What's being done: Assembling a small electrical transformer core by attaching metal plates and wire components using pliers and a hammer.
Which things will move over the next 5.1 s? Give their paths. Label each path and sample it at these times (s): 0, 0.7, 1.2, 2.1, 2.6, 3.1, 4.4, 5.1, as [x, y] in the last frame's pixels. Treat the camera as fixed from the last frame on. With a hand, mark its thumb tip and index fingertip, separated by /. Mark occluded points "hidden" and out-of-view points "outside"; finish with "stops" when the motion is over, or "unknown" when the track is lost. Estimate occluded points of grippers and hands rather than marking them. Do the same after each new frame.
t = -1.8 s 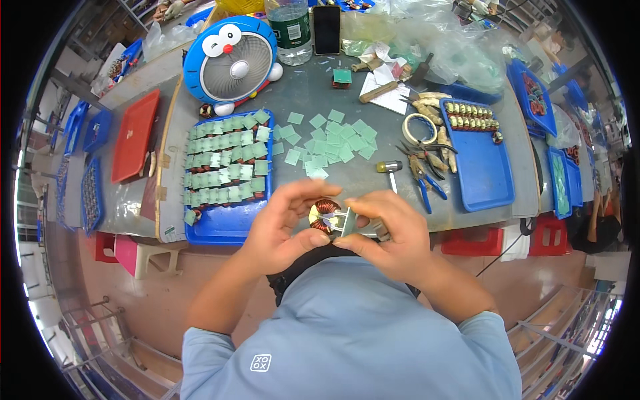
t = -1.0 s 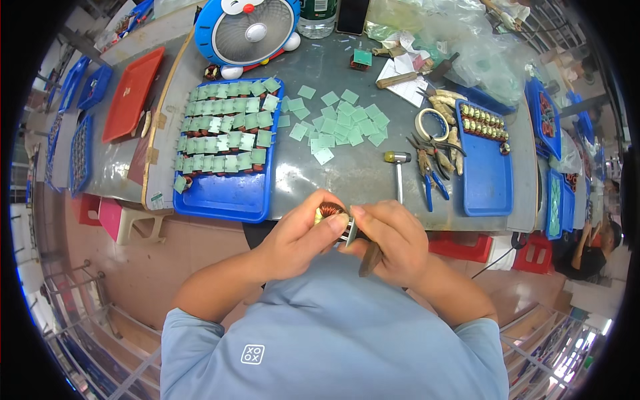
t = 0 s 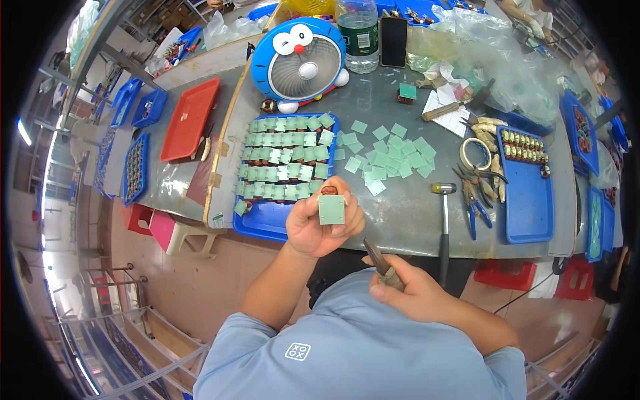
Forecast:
copper coil with green square base plate: [331, 206] [392, 249] [404, 256] [356, 222] [334, 218] [360, 210] [380, 236] [381, 235]
needle-nose pliers with wrapped handles: [386, 271] [432, 231] [444, 246] [424, 228] [397, 252] [410, 242] [424, 250] [423, 255]
left hand: [312, 197]/[344, 201] [395, 259]/[398, 233] [406, 276]/[407, 240] [331, 218]/[360, 209] [309, 192]/[345, 212] [343, 202]/[364, 195] [386, 233]/[391, 232] [393, 234]/[394, 236]
right hand: [376, 288]/[368, 263] [406, 256]/[405, 228] [415, 271]/[417, 236] [398, 254]/[398, 225] [381, 269]/[376, 249] [393, 259]/[391, 241] [385, 267]/[398, 224] [385, 273]/[401, 227]

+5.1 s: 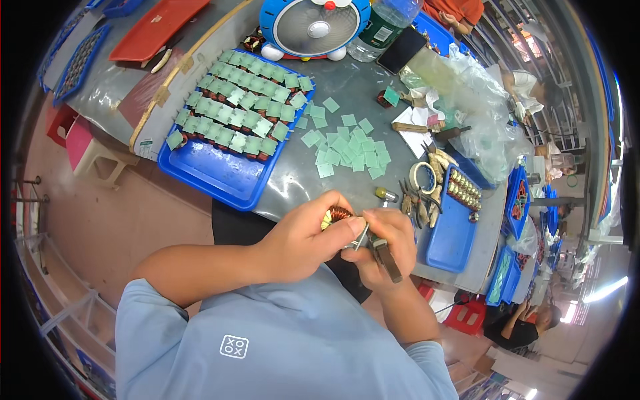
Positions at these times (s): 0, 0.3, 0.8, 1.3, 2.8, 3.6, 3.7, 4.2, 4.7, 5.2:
copper coil with green square base plate: [343, 222] [338, 219] [328, 218] [339, 228] [309, 216] [301, 197] [300, 197] [304, 204] [311, 217] [312, 211]
needle-nose pliers with wrapped handles: [383, 254] [375, 257] [351, 263] [369, 269] [365, 238] [326, 255] [314, 255] [315, 253] [322, 263] [319, 256]
left hand: [360, 225]/[352, 227] [344, 212]/[348, 221] [332, 214]/[338, 218] [349, 241]/[346, 236] [296, 197]/[320, 214] [292, 190]/[305, 187] [291, 194]/[308, 187] [303, 208]/[316, 196] [313, 234]/[321, 203] [315, 231]/[317, 201]
right hand: [336, 263]/[367, 220] [328, 253]/[361, 213] [326, 245]/[348, 212] [331, 263]/[362, 225] [324, 245]/[350, 209] [318, 265]/[309, 243] [307, 268]/[300, 246] [303, 268]/[292, 255] [297, 277]/[302, 271] [297, 269]/[300, 265]

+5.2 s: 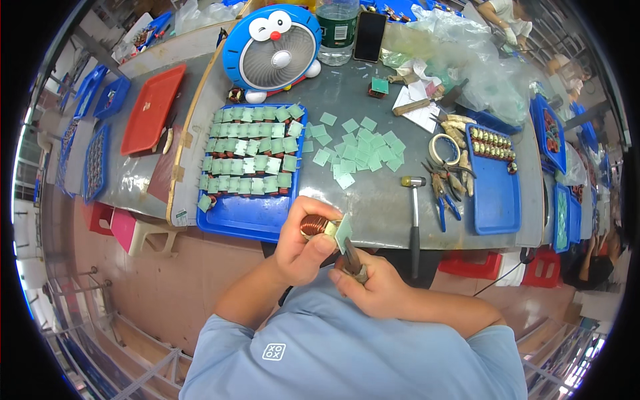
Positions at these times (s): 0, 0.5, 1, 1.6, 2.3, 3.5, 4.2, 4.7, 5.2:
copper coil with green square base plate: [324, 228] [328, 224] [326, 222] [336, 237] [365, 251] [319, 209] [320, 234] [321, 237] [323, 216]
needle-nose pliers with wrapped handles: [353, 263] [354, 259] [350, 256] [391, 237] [416, 245] [355, 255] [349, 270] [347, 271] [344, 254]
left hand: [327, 246]/[330, 216] [330, 241]/[330, 210] [325, 240]/[329, 211] [337, 250]/[344, 219] [370, 263]/[371, 234] [302, 219]/[329, 195] [314, 243]/[326, 220] [315, 255]/[328, 224] [316, 225]/[332, 203]
right hand: [334, 280]/[339, 276] [334, 277]/[339, 273] [334, 274]/[340, 272] [365, 259]/[359, 229] [378, 268]/[379, 231] [344, 277]/[337, 251] [332, 287]/[334, 275] [331, 287]/[334, 280] [329, 272]/[328, 264]

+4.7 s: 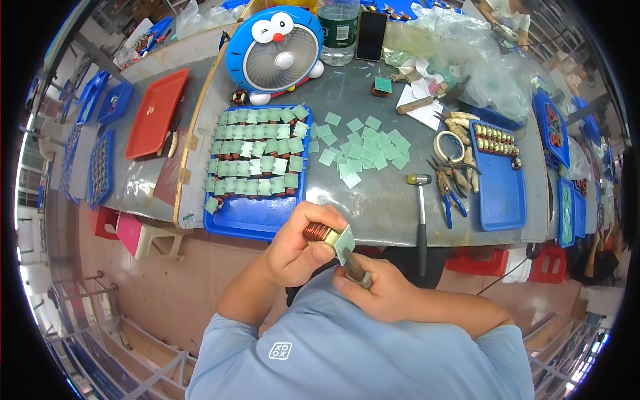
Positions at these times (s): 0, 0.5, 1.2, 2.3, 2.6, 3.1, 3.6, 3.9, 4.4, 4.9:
copper coil with green square base plate: [328, 237] [330, 216] [361, 247] [367, 222] [352, 206] [371, 212] [372, 218] [372, 216] [358, 195] [366, 241]
needle-nose pliers with wrapped handles: [355, 270] [351, 253] [414, 249] [411, 231] [417, 218] [396, 226] [398, 229] [396, 227] [391, 230] [410, 252]
left hand: [323, 255]/[335, 223] [323, 225]/[338, 203] [365, 262]/[366, 225] [354, 213]/[372, 212] [355, 219]/[352, 191] [377, 234]/[368, 197] [381, 235]/[374, 203] [382, 229]/[373, 203] [346, 197]/[355, 186] [362, 231]/[373, 236]
right hand: [339, 286]/[342, 280] [336, 272]/[335, 263] [372, 261]/[378, 223] [378, 240]/[385, 204] [392, 228]/[395, 202] [382, 233]/[388, 204] [390, 233]/[388, 209] [387, 230]/[388, 207] [378, 239]/[384, 211] [372, 265]/[377, 223]

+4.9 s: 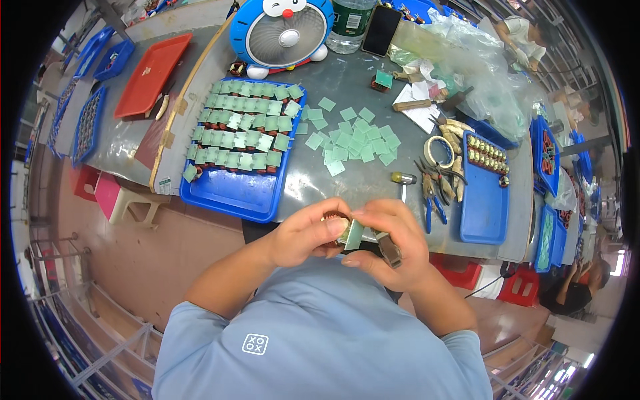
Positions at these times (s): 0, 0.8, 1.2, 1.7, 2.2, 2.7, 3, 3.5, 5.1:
copper coil with green square base plate: [343, 230] [346, 223] [352, 220] [345, 221] [335, 218] [337, 215] [350, 226] [353, 236] [354, 221]
needle-nose pliers with wrapped handles: [387, 247] [391, 254] [402, 252] [391, 254] [378, 255] [391, 237] [403, 220] [402, 232] [402, 241]
left hand: [340, 218]/[350, 226] [356, 219]/[357, 229] [362, 225]/[357, 227] [354, 220]/[354, 225] [346, 212]/[350, 218] [341, 227]/[336, 200] [347, 239]/[345, 211] [340, 247]/[353, 227] [360, 231]/[352, 200]
right hand: [346, 255]/[357, 212] [349, 254]/[367, 216] [355, 250]/[375, 210] [349, 250]/[370, 213] [338, 245]/[359, 213] [348, 241]/[362, 196] [365, 241]/[364, 197] [361, 244]/[361, 212] [358, 253]/[377, 213]

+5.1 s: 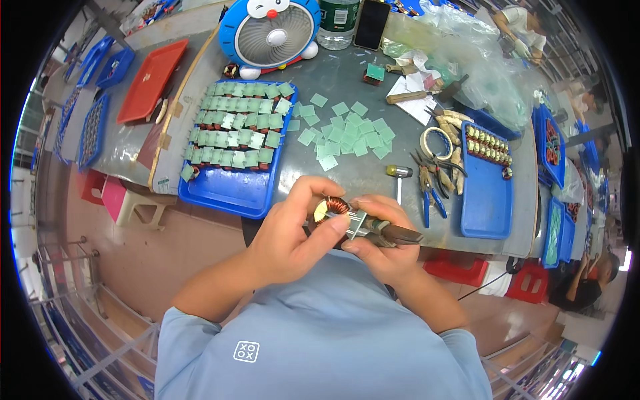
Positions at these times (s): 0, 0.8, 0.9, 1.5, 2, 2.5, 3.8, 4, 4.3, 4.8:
copper coil with green square base plate: [338, 213] [318, 208] [316, 207] [281, 194] [286, 186] [288, 197] [284, 201] [287, 197] [286, 197] [281, 194]
needle-nose pliers with wrapped handles: [390, 233] [346, 242] [345, 241] [359, 219] [312, 232] [320, 239] [315, 240] [316, 237] [316, 236] [309, 234]
left hand: [342, 223]/[335, 192] [326, 208]/[327, 195] [322, 206]/[325, 195] [265, 178]/[292, 172] [269, 182]/[286, 164] [281, 207]/[291, 178] [281, 207]/[281, 175] [288, 212]/[289, 180] [285, 208]/[286, 178] [275, 207]/[282, 176]
right hand: [345, 246]/[362, 205] [322, 234]/[336, 200] [318, 234]/[333, 198] [336, 238]/[339, 210] [299, 252]/[297, 235] [297, 256]/[298, 251] [296, 258]/[298, 253] [295, 256]/[298, 252] [296, 257]/[299, 256] [291, 254]/[292, 251]

